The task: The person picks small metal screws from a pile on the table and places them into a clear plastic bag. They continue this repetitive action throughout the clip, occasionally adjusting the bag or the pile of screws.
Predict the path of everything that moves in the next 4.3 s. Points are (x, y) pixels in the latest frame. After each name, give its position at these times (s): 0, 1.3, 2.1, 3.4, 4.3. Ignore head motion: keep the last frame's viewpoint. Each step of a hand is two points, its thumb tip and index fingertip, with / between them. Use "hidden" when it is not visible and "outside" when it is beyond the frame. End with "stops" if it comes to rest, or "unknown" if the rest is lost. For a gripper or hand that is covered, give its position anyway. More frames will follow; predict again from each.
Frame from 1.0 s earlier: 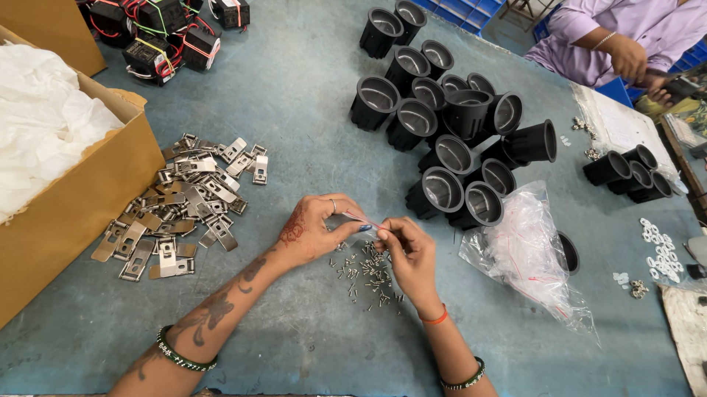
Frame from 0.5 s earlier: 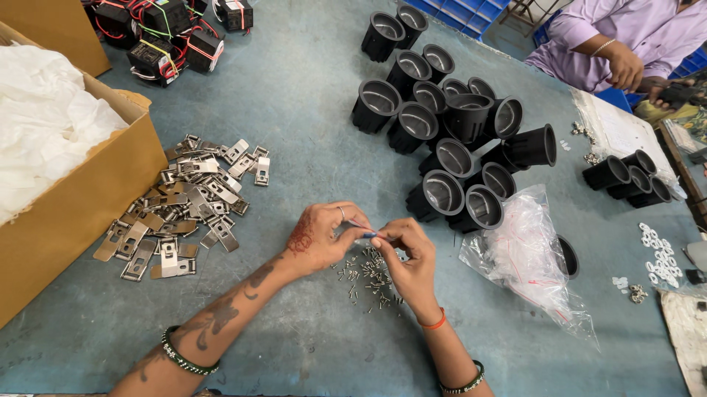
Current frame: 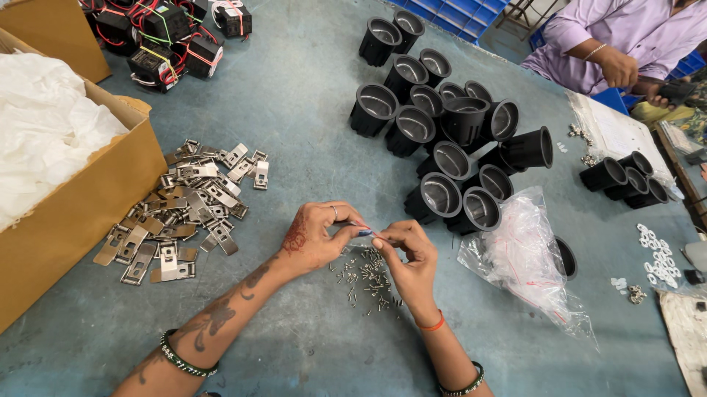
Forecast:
small clear zip bag of screws: (363, 238) (362, 214) (371, 207) (351, 204) (367, 217)
left hand: (361, 229)/(364, 226) (344, 221)/(347, 219) (353, 241)/(362, 222) (338, 200)/(362, 196) (349, 215)/(369, 214)
right hand: (375, 242)/(378, 237) (381, 237)/(384, 218) (369, 245)/(371, 231) (386, 230)/(380, 227) (395, 224)/(391, 222)

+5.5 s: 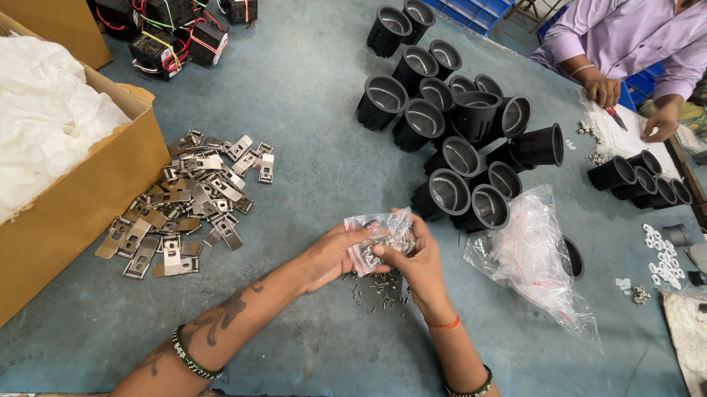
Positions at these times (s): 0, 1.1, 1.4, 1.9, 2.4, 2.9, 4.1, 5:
small clear zip bag of screws: (380, 238) (386, 226) (383, 231) (371, 232) (369, 232) (370, 232) (369, 226) (375, 226)
left hand: (369, 226)/(387, 229) (366, 242)/(372, 229) (369, 236)/(374, 234) (353, 219)/(363, 218) (362, 236)/(364, 218) (364, 239)/(370, 221) (347, 207)/(360, 214) (351, 198)/(367, 215)
right hand: (376, 248)/(388, 217) (386, 245)/(389, 225) (390, 241)/(386, 225) (391, 238)/(383, 220) (395, 237)/(391, 218) (393, 237)/(390, 226) (412, 228)/(401, 214) (416, 226)/(410, 227)

